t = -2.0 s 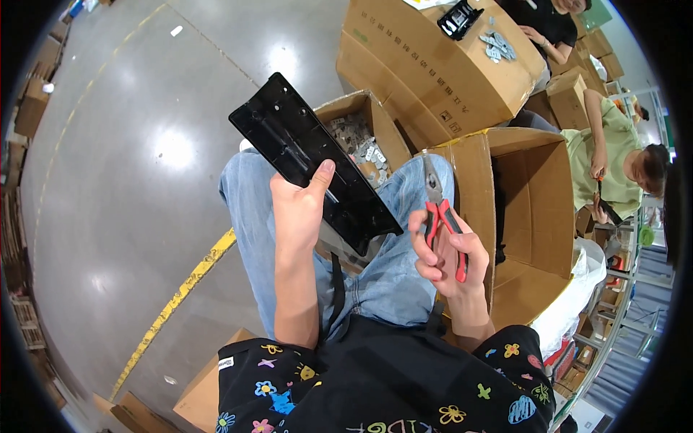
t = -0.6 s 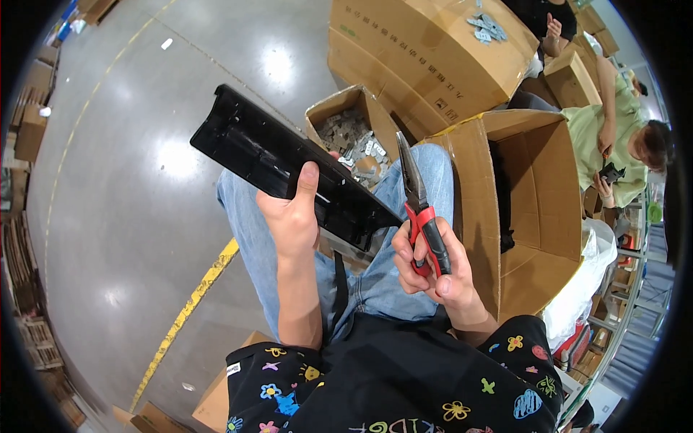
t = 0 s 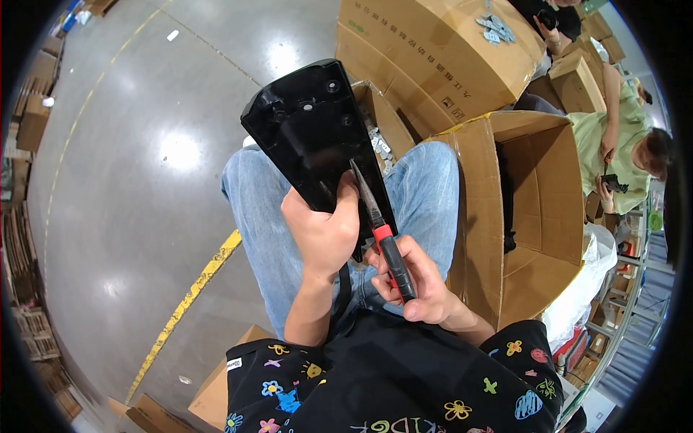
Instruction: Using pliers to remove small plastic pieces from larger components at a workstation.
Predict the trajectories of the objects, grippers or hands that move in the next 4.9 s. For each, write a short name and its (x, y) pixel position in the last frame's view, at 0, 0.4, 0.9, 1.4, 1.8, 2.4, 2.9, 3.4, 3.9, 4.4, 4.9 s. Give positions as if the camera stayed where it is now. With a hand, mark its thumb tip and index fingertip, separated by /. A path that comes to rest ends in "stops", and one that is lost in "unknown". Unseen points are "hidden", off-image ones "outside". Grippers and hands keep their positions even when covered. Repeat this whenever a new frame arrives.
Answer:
red and black needle-nose pliers: (381, 229) (383, 243) (383, 242) (389, 252) (396, 254) (385, 239) (384, 180) (391, 193) (490, 90) (415, 201) (371, 219)
long black plastic cover: (319, 152) (319, 157) (310, 160) (305, 167) (311, 170) (299, 166) (298, 152) (273, 154) (347, 184) (328, 151) (334, 145)
left hand: (347, 176)/(345, 164) (350, 183)/(351, 172) (339, 186)/(335, 176) (342, 197)/(337, 180) (353, 195)/(345, 182) (336, 192)/(328, 180) (317, 179)/(310, 168) (291, 166)/(283, 157) (277, 208)/(323, 154) (291, 167)/(323, 134) (297, 185)/(330, 140)
right hand: (404, 316)/(382, 266) (392, 314)/(383, 281) (396, 300)/(387, 281) (408, 319)/(402, 275) (433, 298)/(375, 270) (384, 269)/(376, 266) (424, 198)/(393, 164) (403, 215)/(399, 176) (475, 124)/(481, 93) (510, 278)/(413, 216) (467, 297)/(371, 269)

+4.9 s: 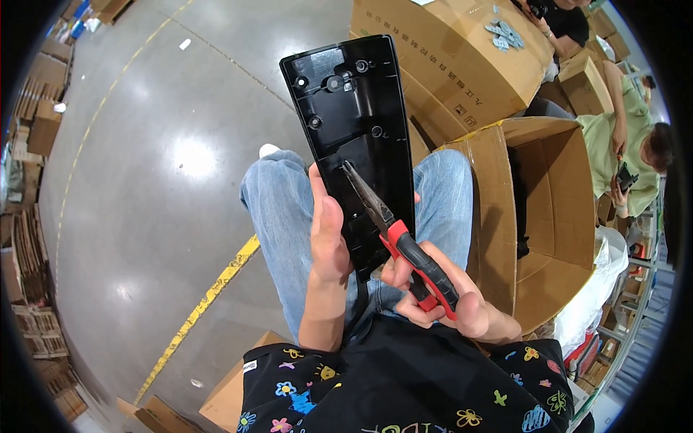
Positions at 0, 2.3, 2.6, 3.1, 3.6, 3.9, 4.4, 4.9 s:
red and black needle-nose pliers: (392, 228) (395, 265) (399, 270) (407, 245) (400, 197) (416, 193) (430, 226) (460, 223)
long black plastic cover: (355, 157) (369, 162) (371, 166) (335, 162) (321, 155) (282, 170) (328, 147) (432, 124)
left hand: (320, 196)/(350, 151) (335, 233)/(394, 190) (338, 245)/(390, 193) (326, 250)/(293, 187) (314, 244)/(284, 180) (278, 217)/(266, 162) (281, 207)/(303, 156) (384, 211)/(354, 157)
right hand: (482, 301)/(390, 276) (439, 306)/(364, 280) (426, 282)/(374, 295) (408, 264)/(411, 242) (428, 194)/(409, 169) (434, 181)/(411, 146) (389, 251)/(410, 228) (424, 227)/(440, 216)

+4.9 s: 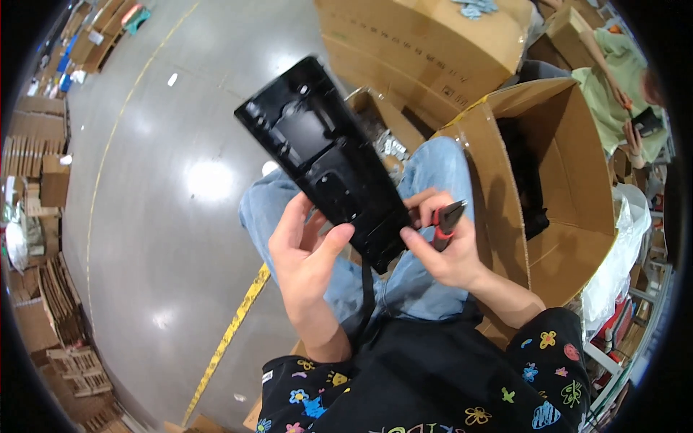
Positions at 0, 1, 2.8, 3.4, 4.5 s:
red and black needle-nose pliers: (445, 225) (471, 195) hidden hidden (547, 196)
long black plastic cover: (327, 168) (625, 180) hidden hidden hidden
left hand: (355, 230)/(322, 181) (411, 175)/(387, 131) unknown
right hand: (407, 235)/(422, 222) (449, 217)/(460, 195) (500, 153)/(503, 148) unknown

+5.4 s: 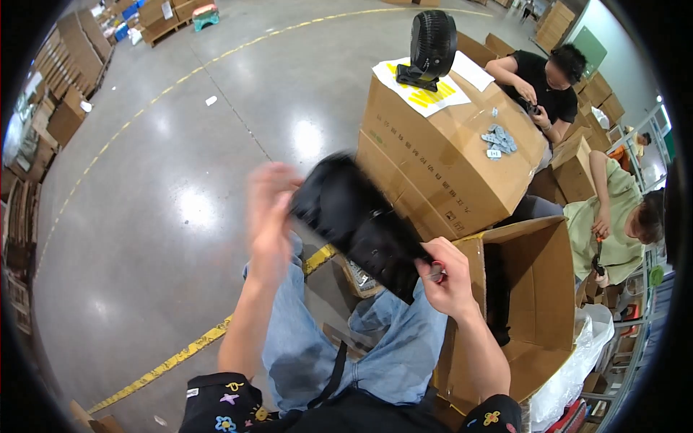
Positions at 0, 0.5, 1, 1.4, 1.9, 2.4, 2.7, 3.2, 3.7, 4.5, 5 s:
red and black needle-nose pliers: (436, 272) (398, 194) (357, 262) (359, 254) (398, 217) (447, 266) (431, 302) (428, 283) (366, 331) (375, 337) (368, 344)
long black plastic cover: (361, 225) (295, 218) (284, 203) (265, 198) (298, 196) (366, 330) (361, 363) (332, 268) (332, 272) (342, 272) (326, 280)
small slotted metal plate: hidden hidden hidden hidden (374, 220) (414, 306) (401, 339) hidden hidden hidden hidden
left hand: (287, 196)/(286, 164) (290, 193)/(311, 200) (277, 198)/(285, 195) (278, 204)/(272, 197) (313, 201)/(304, 190) (394, 311)/(393, 304) (398, 343)/(406, 329) (345, 278)/(343, 263) (343, 292)/(341, 283) (344, 300)/(340, 289) (338, 305)/(335, 294)
right hand: (423, 263)/(420, 249) (386, 190)/(386, 194) (353, 263)/(361, 254) (354, 256)/(360, 254) (389, 217)/(386, 210) (436, 282)/(434, 274) (409, 313)/(408, 302) (410, 322)/(429, 280) (382, 392)/(369, 360) (394, 395)/(386, 364) (376, 399)/(375, 368)

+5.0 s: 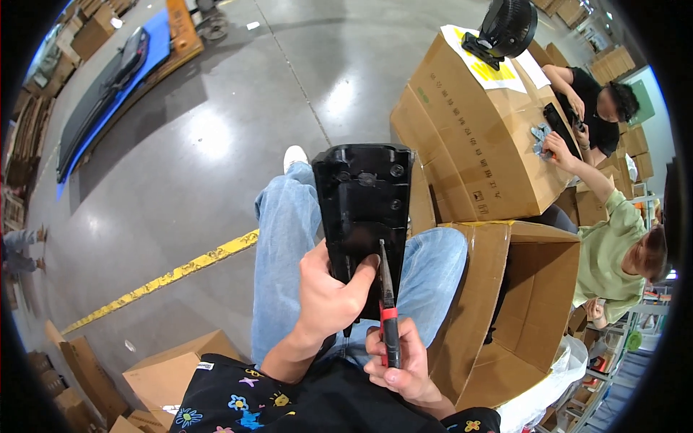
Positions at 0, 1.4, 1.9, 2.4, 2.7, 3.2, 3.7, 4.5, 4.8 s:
red and black needle-nose pliers: (388, 310) (399, 311) (416, 285) (416, 261) (417, 269) (538, 217) (392, 282) (384, 299) (370, 306)
long black plastic cover: (364, 225) (371, 229) (366, 223) (360, 214) (313, 207) (372, 279) (369, 205) (394, 215) (388, 215)
left hand: (370, 256)/(371, 244) (375, 256)/(375, 248) (365, 254)/(362, 238) (354, 244)/(352, 228) (333, 216)/(328, 204) (344, 248)/(397, 249) (335, 205)/(373, 190) (343, 252)/(367, 205) (346, 257)/(362, 212)
right hand: (383, 375)/(387, 338) (421, 337)/(376, 314) (418, 306)/(424, 272) (440, 276)/(430, 253) (403, 286)/(416, 268) (526, 231)/(528, 216) (446, 356)/(386, 325) (419, 348)/(385, 345) (382, 359)/(365, 350)

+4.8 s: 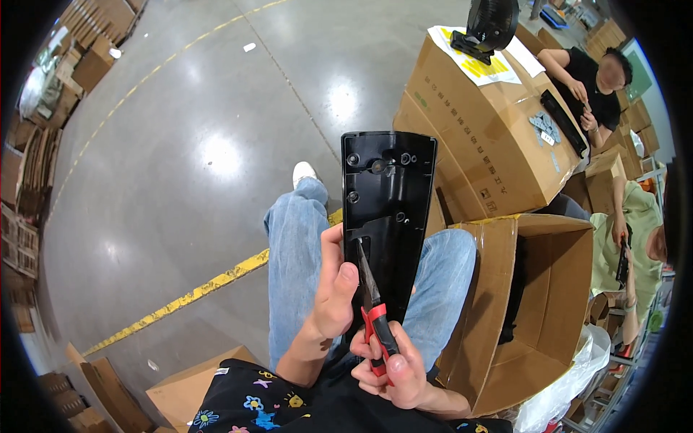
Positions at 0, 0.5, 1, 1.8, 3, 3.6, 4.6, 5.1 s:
red and black needle-nose pliers: (375, 310) (380, 318) (390, 323) (384, 326) (423, 318) (403, 321) (424, 330) (417, 339)
long black plastic cover: (384, 222) (386, 225) (389, 230) (359, 225) (362, 222) (368, 229) (406, 241) (402, 248)
left hand: (345, 264)/(361, 221) (340, 271)/(351, 220) (351, 288)/(351, 232) (341, 305)/(343, 241) (334, 286)/(332, 231) (314, 301)/(374, 256) (355, 308)/(365, 250) (345, 316)/(357, 255)
right hand: (387, 359)/(372, 352) (413, 373)/(374, 356) (430, 377)/(386, 364) (448, 344)/(363, 334) (429, 338)/(448, 318) (489, 321)/(427, 370) (502, 337)/(443, 368) (473, 368)/(434, 372)

